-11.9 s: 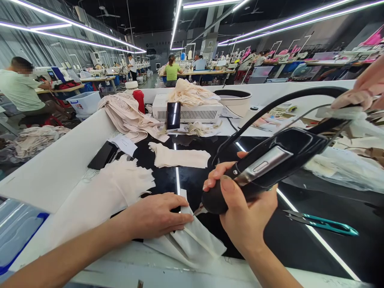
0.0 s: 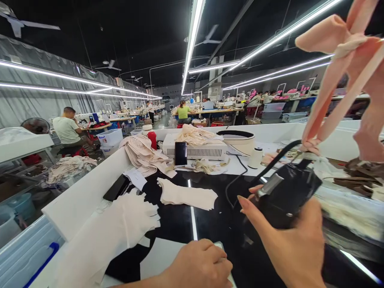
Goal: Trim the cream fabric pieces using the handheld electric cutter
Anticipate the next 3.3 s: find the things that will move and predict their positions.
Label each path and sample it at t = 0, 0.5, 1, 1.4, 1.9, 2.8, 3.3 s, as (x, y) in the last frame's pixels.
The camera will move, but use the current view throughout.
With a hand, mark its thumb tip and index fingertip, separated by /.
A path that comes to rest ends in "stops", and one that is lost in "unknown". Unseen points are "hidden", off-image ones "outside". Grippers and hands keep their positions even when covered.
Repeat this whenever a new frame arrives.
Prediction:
black handheld electric cutter: (283, 198) (248, 189) (237, 184) (249, 187) (257, 189) (261, 186) (254, 187)
cream fabric piece: (174, 260) (181, 279) (181, 280) (181, 280) (181, 277) (179, 280) (179, 282)
left hand: (228, 278)/(219, 272) outside/(228, 283) (230, 287)/(229, 286) (232, 285)/(229, 277) outside/(229, 269) outside/(225, 269) outside/(225, 271)
right hand: (237, 190)/(263, 187) (233, 194)/(253, 193) (233, 197)/(247, 193) (227, 197)/(245, 197) (225, 199)/(242, 199) (228, 195)/(246, 195) (224, 196)/(240, 197)

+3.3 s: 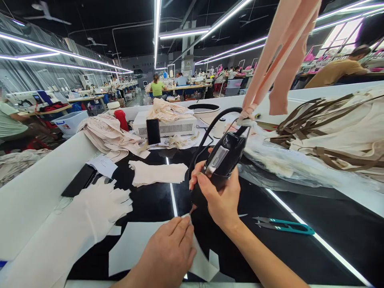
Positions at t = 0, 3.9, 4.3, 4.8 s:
black handheld electric cutter: (222, 162) (240, 181) (265, 192) (264, 194)
cream fabric piece: (157, 248) (157, 225) (152, 232) (146, 235)
left hand: (197, 244)/(194, 226) (186, 223)/(184, 200) (175, 221)/(182, 205) (191, 245)/(202, 246)
right hand: (193, 168)/(207, 167) (207, 183)/(220, 178) (219, 187)/(244, 184) (220, 194)/(239, 184)

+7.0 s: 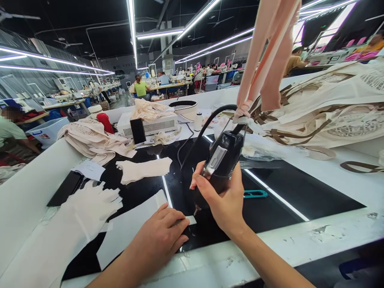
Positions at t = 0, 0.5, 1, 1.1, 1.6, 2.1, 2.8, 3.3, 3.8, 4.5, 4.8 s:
black handheld electric cutter: (221, 164) (221, 164) (223, 168) (223, 168) (224, 170) (229, 170) (212, 165) (222, 164) (220, 169) (229, 170) (223, 170)
cream fabric piece: (140, 226) (140, 227) (139, 226) (140, 226) (140, 227) (145, 222) stops
left hand: (185, 234)/(191, 226) (185, 233)/(191, 225) (183, 234)/(192, 225) (183, 234)/(192, 225) (182, 231)/(191, 225) (176, 220)/(182, 224) (179, 222)/(183, 225) (179, 222)/(183, 225) stops
right hand: (191, 171)/(208, 166) (191, 171)/(206, 165) (192, 176)/(204, 168) (191, 175)/(204, 168) (194, 175)/(205, 167) (197, 177)/(213, 170) (184, 171)/(199, 166) (194, 169)/(209, 165) (192, 174)/(206, 166) (198, 175)/(212, 170) (196, 173)/(208, 170)

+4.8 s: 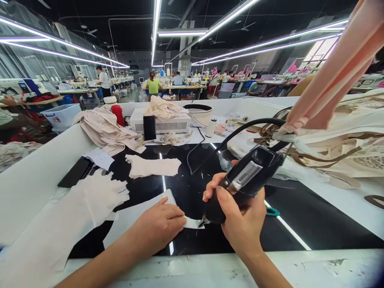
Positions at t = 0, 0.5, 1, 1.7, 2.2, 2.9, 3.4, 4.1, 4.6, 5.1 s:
black handheld electric cutter: (243, 182) (237, 173) (231, 169) (231, 171) (226, 167) (210, 164) (209, 167) (208, 175) (209, 178) (212, 177)
cream fabric piece: (148, 216) (170, 209) (172, 219) (165, 227) (162, 230) (161, 235) (161, 237) (162, 236) (167, 219) (169, 215)
left hand: (179, 224)/(185, 227) (170, 207)/(171, 211) (170, 213)/(166, 220) (182, 225)/(191, 200) (179, 223)/(188, 198) (174, 229)/(174, 212) (176, 229)/(176, 213) (177, 227)/(180, 211) (180, 226)/(183, 208) (164, 221)/(163, 223)
right hand: (213, 180)/(225, 179) (212, 170)/(221, 169) (208, 166)/(218, 167) (206, 171)/(219, 170) (205, 169)/(219, 166) (189, 167)/(202, 163) (187, 171)/(199, 165) (186, 179)/(193, 172) (192, 175)/(194, 171) (192, 176)/(197, 170)

